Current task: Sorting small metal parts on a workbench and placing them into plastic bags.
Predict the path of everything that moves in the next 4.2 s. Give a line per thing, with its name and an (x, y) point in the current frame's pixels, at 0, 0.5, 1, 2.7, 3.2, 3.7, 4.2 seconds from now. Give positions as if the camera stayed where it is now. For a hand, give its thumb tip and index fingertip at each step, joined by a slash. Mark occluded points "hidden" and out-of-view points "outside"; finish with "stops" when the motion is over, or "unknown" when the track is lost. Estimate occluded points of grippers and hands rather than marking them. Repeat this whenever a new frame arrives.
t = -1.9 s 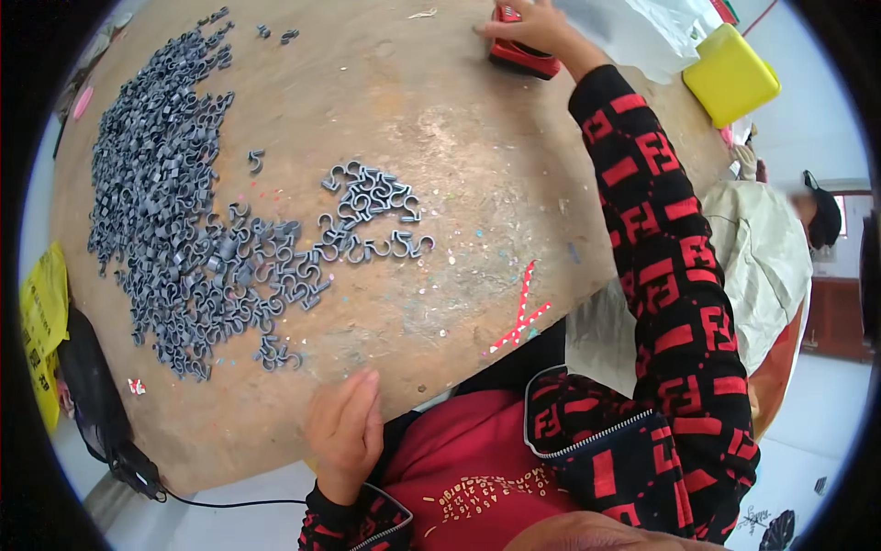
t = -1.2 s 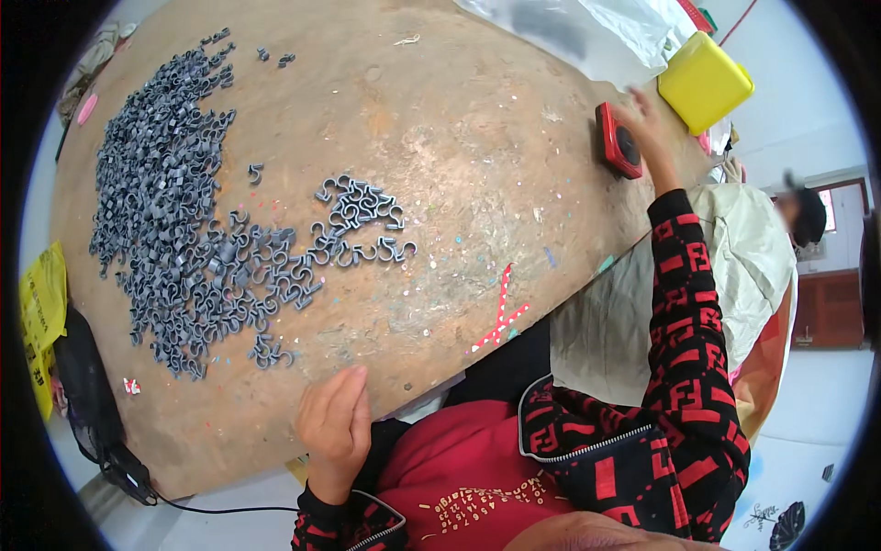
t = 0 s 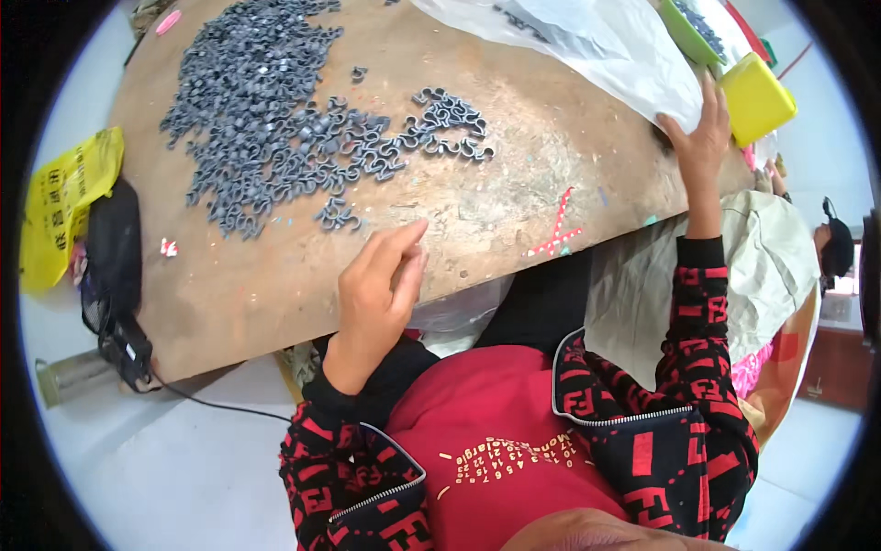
translucent white plastic bag: (599, 44) (590, 43) (568, 15) outside stops
pile of small gray clips: (268, 117) (268, 117) (268, 117) (318, 112) (302, 134) (348, 138) (295, 143)
left hand: (416, 265)/(425, 231) (443, 20)/outside outside (206, 168)/(173, 152) (229, 158)/(197, 140) (223, 161)/(192, 136) (187, 163)/(159, 159)
right hand: (663, 106)/(694, 75) (658, 87)/(659, 78) (664, 71)/(664, 62) (219, 31)/(226, 35) (286, 94)/(278, 83) (193, 40)/(204, 26) (205, 98)/(205, 95)

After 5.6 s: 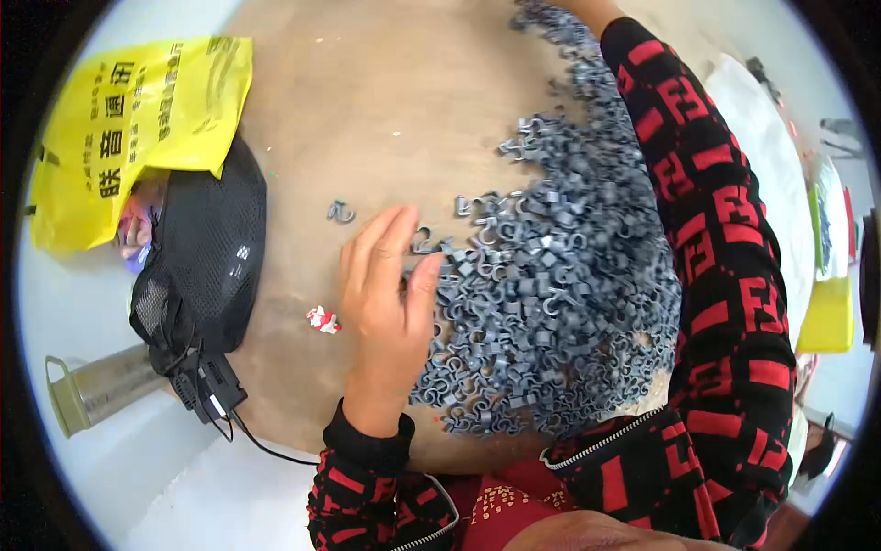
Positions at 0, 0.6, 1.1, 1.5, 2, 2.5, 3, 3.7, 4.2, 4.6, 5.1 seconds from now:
translucent white plastic bag: (764, 179) (764, 179) (764, 179) (764, 179) (764, 179) (773, 286) (764, 240) (764, 256) (770, 314) (756, 256) (753, 276)
pile of small gray clips: (557, 282) (577, 296) (548, 294) (565, 286) (580, 301) (579, 274) (598, 275) (593, 298) (624, 295) stops
left hand: (433, 257)/(411, 208) (414, 246)/(397, 203) (397, 249)/(379, 206) (381, 202)/(350, 163) (352, 151)/(326, 126) (502, 144)/(474, 106) (626, 78)/(624, 52) (692, 261)/(689, 240) (453, 393)/(438, 325) (484, 428)/(485, 409) (700, 376)/(742, 357)
right hand: outside (607, 147)/(593, 140) (561, 21)/(572, 10) (611, 123)/(607, 115) (723, 258)/(734, 229) (757, 289)/(770, 266) (753, 308)/(767, 285) (767, 288)/(775, 272) (742, 336)/(758, 323) (737, 269)/(747, 259) (794, 235)/(791, 237)

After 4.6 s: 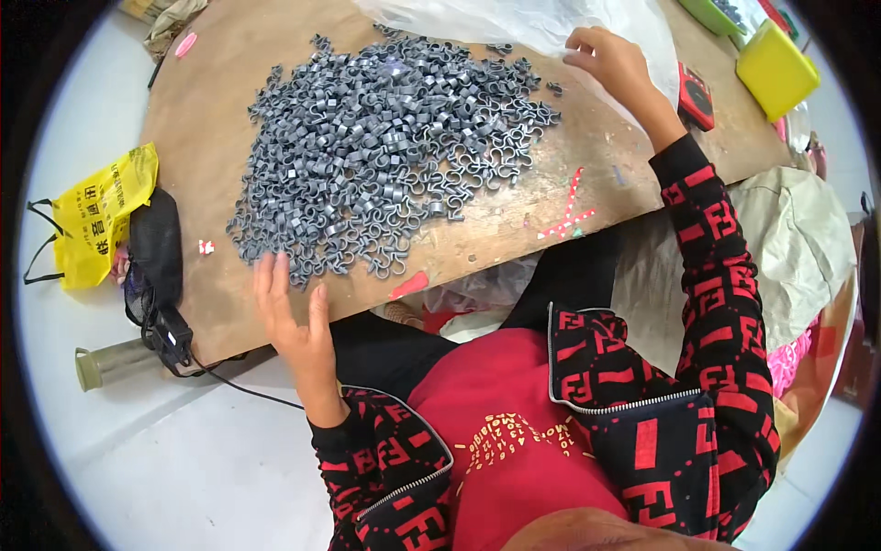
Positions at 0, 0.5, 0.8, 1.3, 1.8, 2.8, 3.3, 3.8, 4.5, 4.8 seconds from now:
translucent white plastic bag: (578, 28) (555, 34) (572, 41) (594, 58) (599, 71) (588, 46) (590, 30) (581, 38) (570, 16) (584, 23)
pile of small gray clips: (379, 145) (379, 145) (379, 145) (379, 145) (407, 160) (407, 150) stops
left hand: (317, 286)/(281, 252) (520, 144)/(544, 87) (521, 84)/(536, 60) (523, 76)/(533, 53) (454, 39)/(463, 19) outside outside outside outside outside
right hand: (572, 54)/(575, 39) outside outside (543, 148)/(529, 101) (474, 104)/(475, 48) (460, 65)/(449, 45) (461, 29)/(456, 13) (399, 116)/(370, 96) (481, 14)/outside (510, 34)/(504, 28)

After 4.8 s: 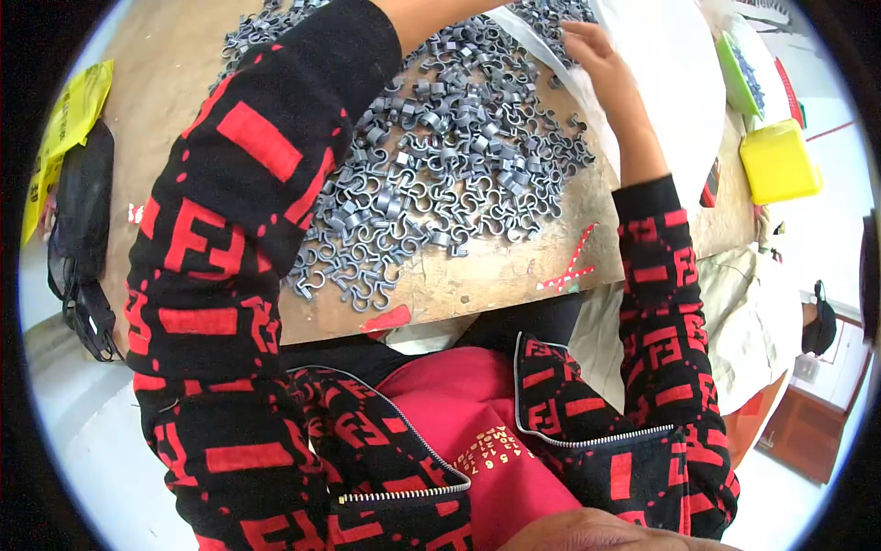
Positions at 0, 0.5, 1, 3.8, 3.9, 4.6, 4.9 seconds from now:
translucent white plastic bag: (654, 76) (640, 90) (626, 71) (631, 70) (632, 71) (635, 64) (632, 87)
right hand: (555, 44)/(547, 34) (439, 230)/(430, 126) (444, 125)/(423, 100) (405, 116)/(374, 91) (409, 113)/(378, 89) (530, 139)/(531, 67) (472, 220)/(479, 120)

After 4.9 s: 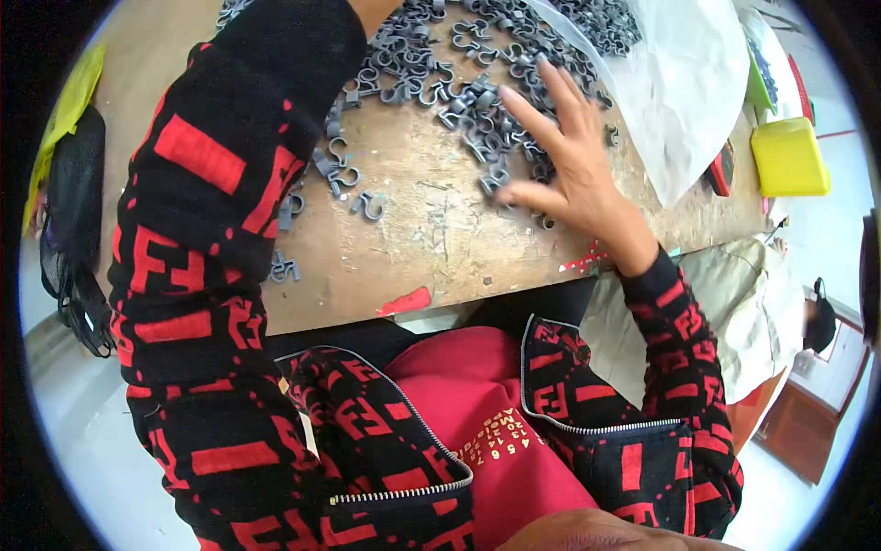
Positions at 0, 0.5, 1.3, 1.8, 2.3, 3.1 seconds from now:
translucent white plastic bag: (668, 76) (671, 76) (668, 61) (661, 57) (670, 71) (665, 71)
pile of small gray clips: (447, 90) (447, 90) (447, 90) (427, 94) (425, 106) (425, 106)
right hand: (497, 198)/(509, 96) (457, 78)/(433, 59) (465, 63)/(460, 12) (444, 48)/outside (466, 55)/(442, 32) (506, 234)/(506, 133)

